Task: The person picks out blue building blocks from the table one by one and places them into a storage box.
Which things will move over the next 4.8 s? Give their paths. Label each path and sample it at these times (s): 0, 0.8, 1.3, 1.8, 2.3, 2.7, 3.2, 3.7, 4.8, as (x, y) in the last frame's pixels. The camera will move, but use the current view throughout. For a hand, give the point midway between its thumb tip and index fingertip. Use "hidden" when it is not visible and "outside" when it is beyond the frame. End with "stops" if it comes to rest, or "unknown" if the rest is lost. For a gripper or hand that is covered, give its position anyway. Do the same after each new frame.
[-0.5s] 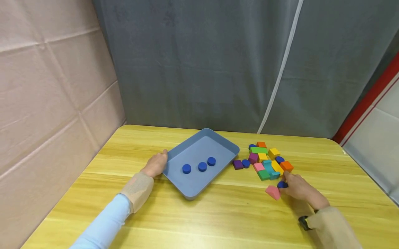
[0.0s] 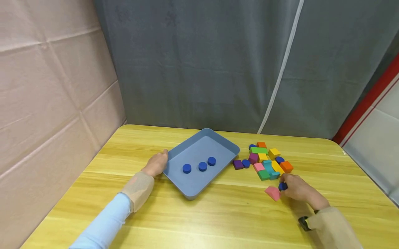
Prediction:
blue round block: (283, 186) (282, 183) (275, 178) (266, 169) (256, 162) (249, 155) (240, 150) (231, 147) (222, 145)
right hand: (282, 191) (281, 188) (272, 182) (264, 171) (253, 164) (246, 158) (237, 153) (229, 150) (220, 146)

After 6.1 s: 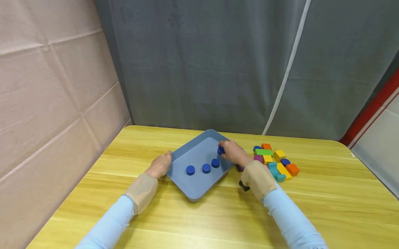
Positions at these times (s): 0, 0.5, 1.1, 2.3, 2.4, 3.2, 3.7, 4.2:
right hand: (219, 152) (220, 154) (221, 156) (223, 156) (224, 155) (238, 154) (253, 152) (268, 152)

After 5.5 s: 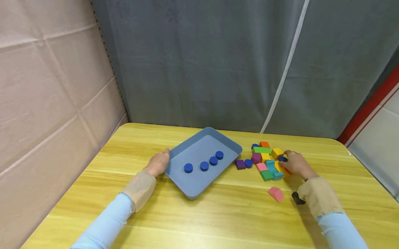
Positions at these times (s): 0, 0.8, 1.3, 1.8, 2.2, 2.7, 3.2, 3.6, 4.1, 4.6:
blue round block: (282, 159) (283, 161) (284, 163) (285, 163) (284, 160) (279, 156) (270, 151) (264, 148) (254, 145) (242, 146)
right hand: (284, 159) (284, 163) (286, 165) (286, 165) (284, 161) (277, 157) (268, 151) (261, 149) (253, 145) (241, 147)

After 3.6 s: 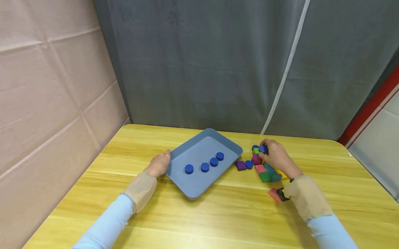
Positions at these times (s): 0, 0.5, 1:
blue round block: (264, 149) (254, 146) (243, 147)
right hand: (262, 150) (253, 146) (241, 148)

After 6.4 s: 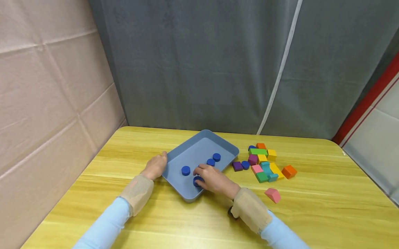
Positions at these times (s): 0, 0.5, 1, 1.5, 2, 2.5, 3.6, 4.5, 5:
right hand: (194, 181) (198, 176) (206, 171) (220, 165) (232, 164) (242, 165) (246, 164) (242, 169) (244, 169)

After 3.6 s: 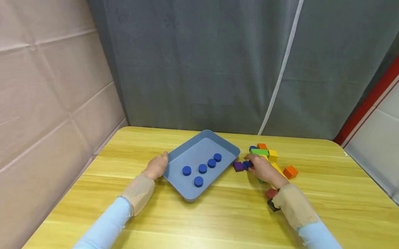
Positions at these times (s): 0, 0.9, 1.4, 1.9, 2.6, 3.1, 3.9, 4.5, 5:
blue round block: (246, 165) (246, 167) (247, 169) (247, 171) (246, 175) (247, 176) (245, 171) (242, 164) (238, 158)
right hand: (247, 165) (243, 169) (245, 169) (246, 173) (244, 179) (245, 180) (244, 175) (240, 165) (236, 159)

